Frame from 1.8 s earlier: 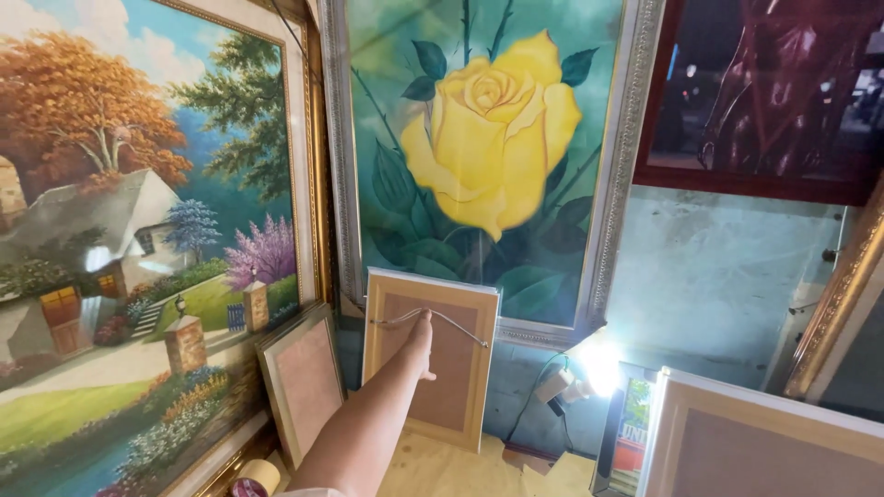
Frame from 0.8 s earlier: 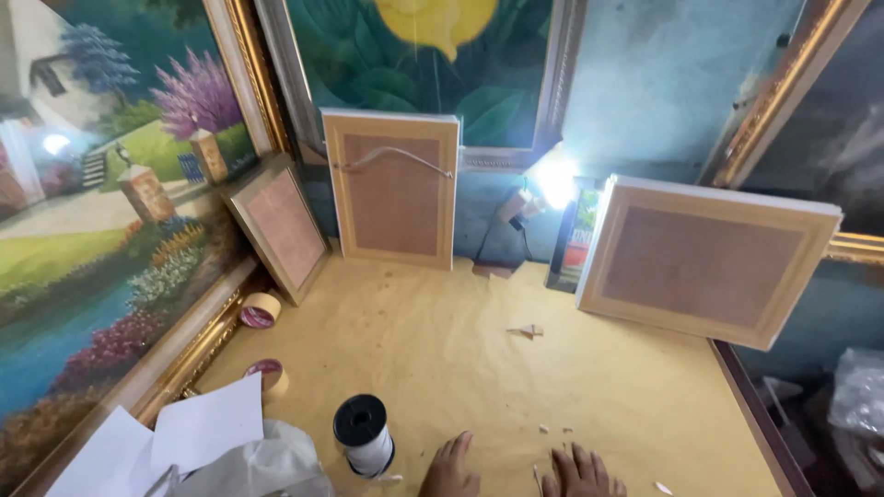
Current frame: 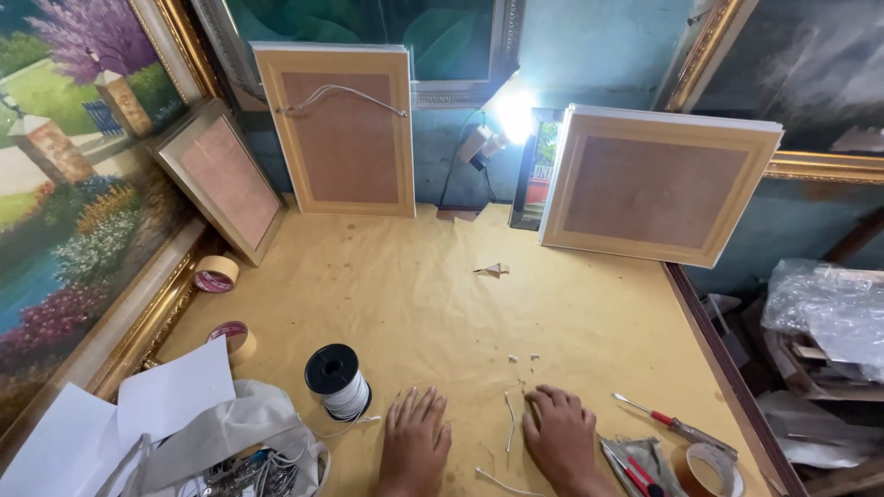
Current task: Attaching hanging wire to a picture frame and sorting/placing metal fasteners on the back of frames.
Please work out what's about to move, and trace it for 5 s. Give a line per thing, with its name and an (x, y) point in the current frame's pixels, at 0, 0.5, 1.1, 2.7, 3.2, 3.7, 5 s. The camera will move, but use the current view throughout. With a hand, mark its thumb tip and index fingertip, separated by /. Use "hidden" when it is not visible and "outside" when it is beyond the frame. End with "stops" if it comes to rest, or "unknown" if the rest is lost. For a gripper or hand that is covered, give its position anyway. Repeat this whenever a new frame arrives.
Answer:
white-framed photo of a man among red chairs: (652, 186) (652, 186) (652, 186) (632, 200) (636, 209) (646, 260) (548, 323)
short piece of white cord: (510, 421) (500, 446) (488, 475) hidden hidden hidden hidden
right hand: (527, 411)/(525, 399) (496, 432)/(500, 392) (507, 476)/(502, 474) (677, 149)/(672, 118) (685, 158)/(690, 142) (695, 246)/(683, 240) (656, 358)/(611, 359)

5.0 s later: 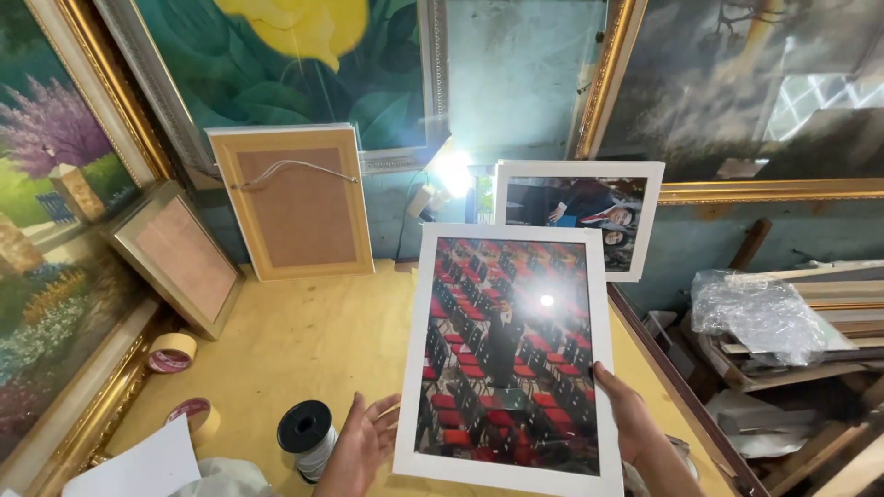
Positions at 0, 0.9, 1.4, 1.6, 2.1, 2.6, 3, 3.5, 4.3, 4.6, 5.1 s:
white-framed photo of a man among red chairs: (508, 356) (483, 322) (470, 352) (480, 307) (478, 332) (472, 326) (471, 324) (465, 313) (467, 286) (480, 279) (476, 349)
left hand: (357, 394)/(403, 399) (358, 355)/(371, 349) (327, 327)/(354, 311) (317, 313)/(332, 302) (371, 319)/(365, 317) (375, 319)/(368, 310) (380, 315)/(374, 302) (383, 306)/(368, 299) (348, 270)/(368, 284) (371, 309)/(373, 301) (390, 351)/(392, 316)
right hand: (593, 362)/(559, 372) (608, 316)/(560, 338) (585, 318)/(563, 296) (598, 269)/(546, 279) (573, 270)/(552, 282) (571, 273)/(558, 295) (570, 271)/(557, 290) (554, 260)/(548, 282) (597, 247)/(547, 251) (564, 265)/(537, 276) (564, 314)/(536, 329)

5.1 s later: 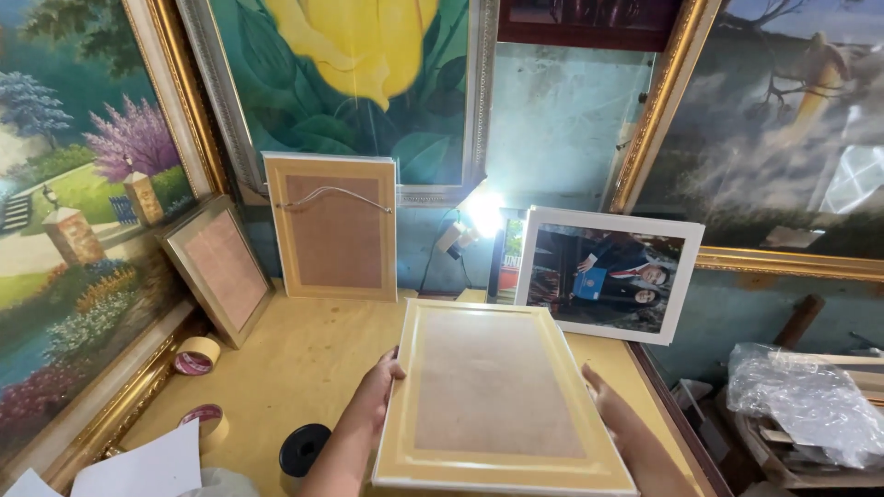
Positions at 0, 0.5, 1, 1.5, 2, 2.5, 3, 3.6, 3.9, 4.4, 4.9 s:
white-framed photo of a man among red chairs: (490, 389) (474, 431) (468, 442) (470, 441) (469, 444) (456, 452) (435, 420) stops
left hand: (402, 378)/(409, 343) (406, 419)/(401, 411) (409, 425)/(380, 417) (402, 419)/(387, 414) (389, 432)/(385, 421) (405, 442)/(383, 428) (503, 413)/(506, 401) (563, 347)/(551, 334) (562, 352)/(547, 336) (559, 353)/(544, 339) (537, 392)/(528, 374)
right hand: (583, 364)/(552, 376) (557, 425)/(553, 448) (545, 437)/(544, 446) (547, 438)/(542, 460) (551, 445)/(548, 464) (563, 444)/(560, 449) (656, 412)/(652, 409) (627, 351)/(620, 345) (629, 353)/(621, 342) (627, 354)/(620, 342) (619, 363)/(612, 358)

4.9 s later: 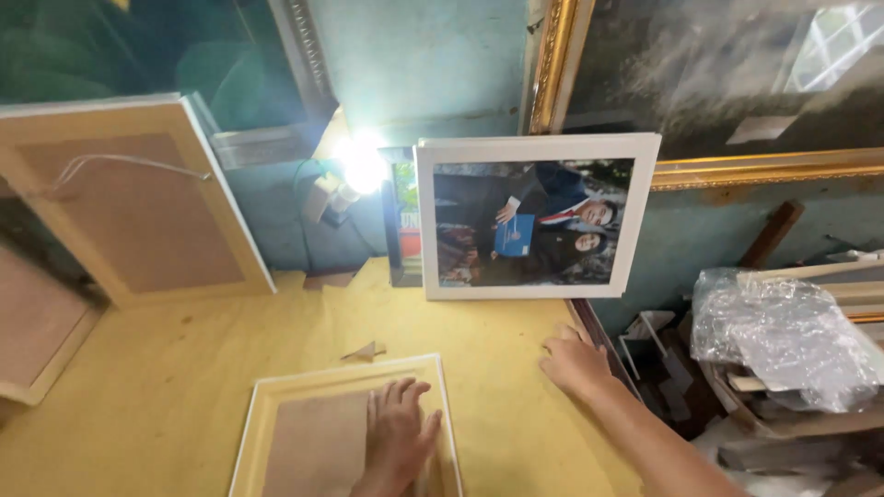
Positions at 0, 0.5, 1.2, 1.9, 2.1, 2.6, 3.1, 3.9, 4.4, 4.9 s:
white-framed photo of a man among red chairs: (348, 439) (370, 490) outside stops
left hand: (434, 413)/(423, 387) outside outside outside outside outside outside outside outside outside
right hand: (544, 354)/(538, 343) outside outside outside outside outside outside outside outside outside

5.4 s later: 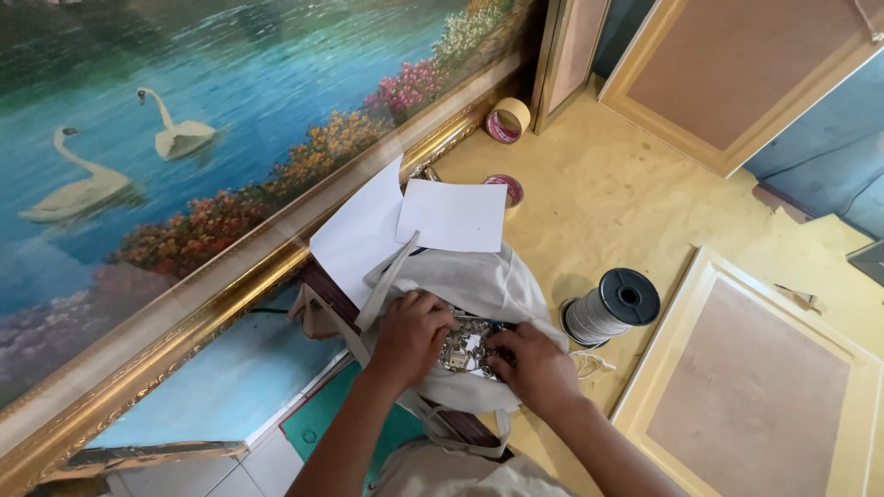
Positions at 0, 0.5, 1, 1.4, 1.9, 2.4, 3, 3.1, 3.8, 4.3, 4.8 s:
cloth bag of metal fasteners: (463, 329) (460, 327) (468, 328) (467, 327) (464, 321) (446, 301) (452, 304) (454, 295) (443, 302) stops
left hand: (446, 330)/(453, 325) (447, 338)/(450, 328) (448, 324)/(457, 312) (457, 329)/(460, 311) (450, 292)/(475, 277) (463, 291)/(468, 285) (438, 282)/(451, 280) (453, 279)/(461, 275) (452, 289)/(452, 289) (434, 271)/(477, 260) (459, 268)/(469, 268)
right hand: (492, 358)/(494, 345) (507, 333)/(507, 342) (507, 355)/(500, 335) (511, 346)/(501, 322) (521, 317)/(520, 295) (489, 305)/(496, 291) (513, 324)/(522, 310) (501, 329)/(496, 306) (514, 283)/(514, 272) (510, 321)/(500, 302) (515, 278)/(528, 251)

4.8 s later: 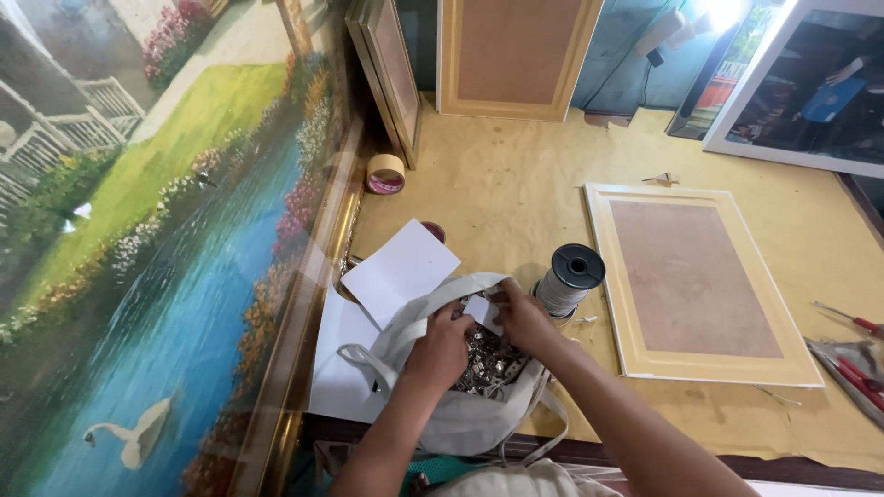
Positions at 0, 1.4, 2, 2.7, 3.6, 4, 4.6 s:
left hand: (460, 335)/(467, 330) (461, 351)/(466, 299) (465, 346)/(461, 325) (467, 356)/(465, 331) (467, 351)/(466, 321) (467, 358)/(461, 347) (468, 353)/(462, 336)
right hand: (502, 309)/(495, 280) (505, 363)/(475, 338) (492, 315)/(474, 305) (487, 327)/(481, 321) (503, 326)/(499, 320) (488, 323)/(489, 326) (495, 331)/(487, 321)

